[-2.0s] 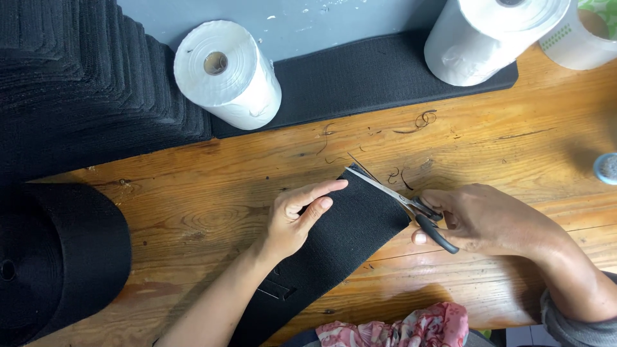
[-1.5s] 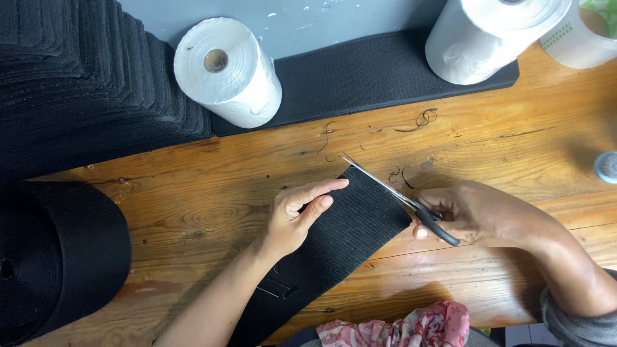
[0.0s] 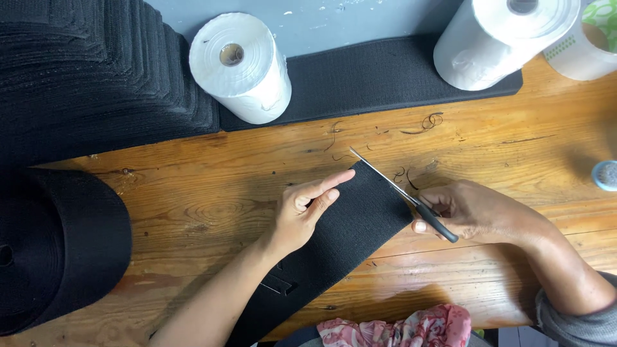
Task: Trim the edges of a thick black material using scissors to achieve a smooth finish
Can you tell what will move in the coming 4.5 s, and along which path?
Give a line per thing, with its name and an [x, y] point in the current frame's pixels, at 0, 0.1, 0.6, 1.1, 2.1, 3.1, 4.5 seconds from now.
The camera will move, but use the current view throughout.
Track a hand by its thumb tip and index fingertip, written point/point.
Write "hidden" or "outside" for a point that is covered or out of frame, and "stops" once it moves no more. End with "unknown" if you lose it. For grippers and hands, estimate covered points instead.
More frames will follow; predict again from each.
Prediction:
black-handled scissors: [407, 196] [407, 196] [405, 195] [404, 195] [415, 160] [380, 154] [378, 150]
thick black fabric strip: [308, 258] [308, 259] [307, 258] [306, 259] [308, 261] [274, 285] [253, 272]
left hand: [336, 192]/[350, 175] [335, 193]/[351, 176] [335, 191]/[349, 174] [333, 191]/[349, 174] [337, 196]/[354, 181] [336, 209]/[338, 176] [343, 191]/[339, 177]
right hand: [413, 228]/[444, 223] [412, 229]/[445, 222] [409, 226]/[444, 221] [409, 225]/[439, 223] [414, 199]/[410, 199] [373, 180]/[384, 185] [359, 182]/[369, 181]

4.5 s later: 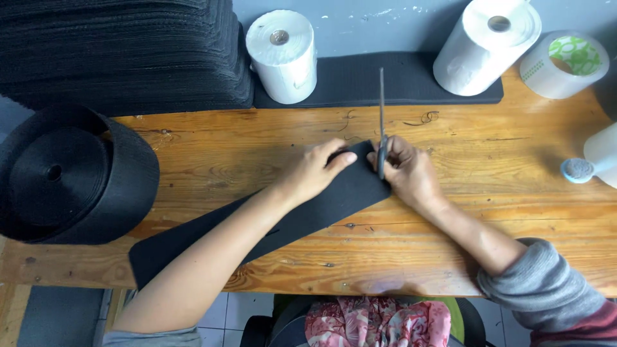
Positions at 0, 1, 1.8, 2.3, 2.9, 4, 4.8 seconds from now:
black-handled scissors: [382, 130] [375, 136] [402, 163] [413, 176] [413, 182] [411, 187] [409, 187]
left hand: [351, 155]/[347, 149] [352, 154]/[339, 166] [366, 176]/[353, 179] [366, 176]/[348, 181] [366, 177]/[344, 183] [365, 177]/[355, 180] [365, 177]/[353, 181]
right hand: [364, 156]/[372, 158] [366, 158]/[370, 159] [415, 188]/[416, 194] [424, 213]/[442, 189] [429, 216]/[441, 194] [423, 221]/[435, 202] [422, 224]/[436, 202]

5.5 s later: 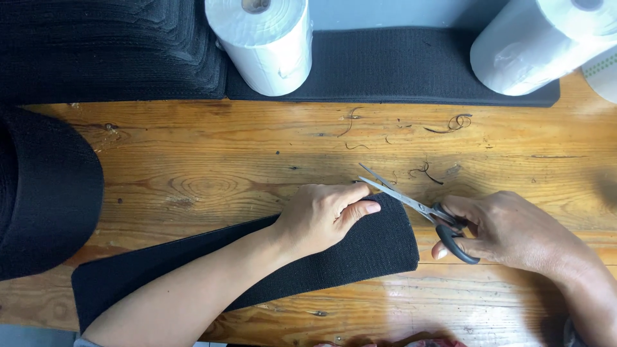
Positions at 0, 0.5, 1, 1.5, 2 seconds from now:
black-handled scissors: [424, 209] [424, 212] [426, 213] [437, 208] [428, 215]
left hand: [374, 207]/[368, 201] [374, 208]/[358, 209] [374, 209]/[358, 211] [375, 209]/[349, 214] [374, 210]/[348, 214]
right hand: [435, 257]/[465, 236] [434, 259]/[467, 239] [442, 259]/[466, 240] [452, 257]/[474, 236] [445, 265]/[462, 235]

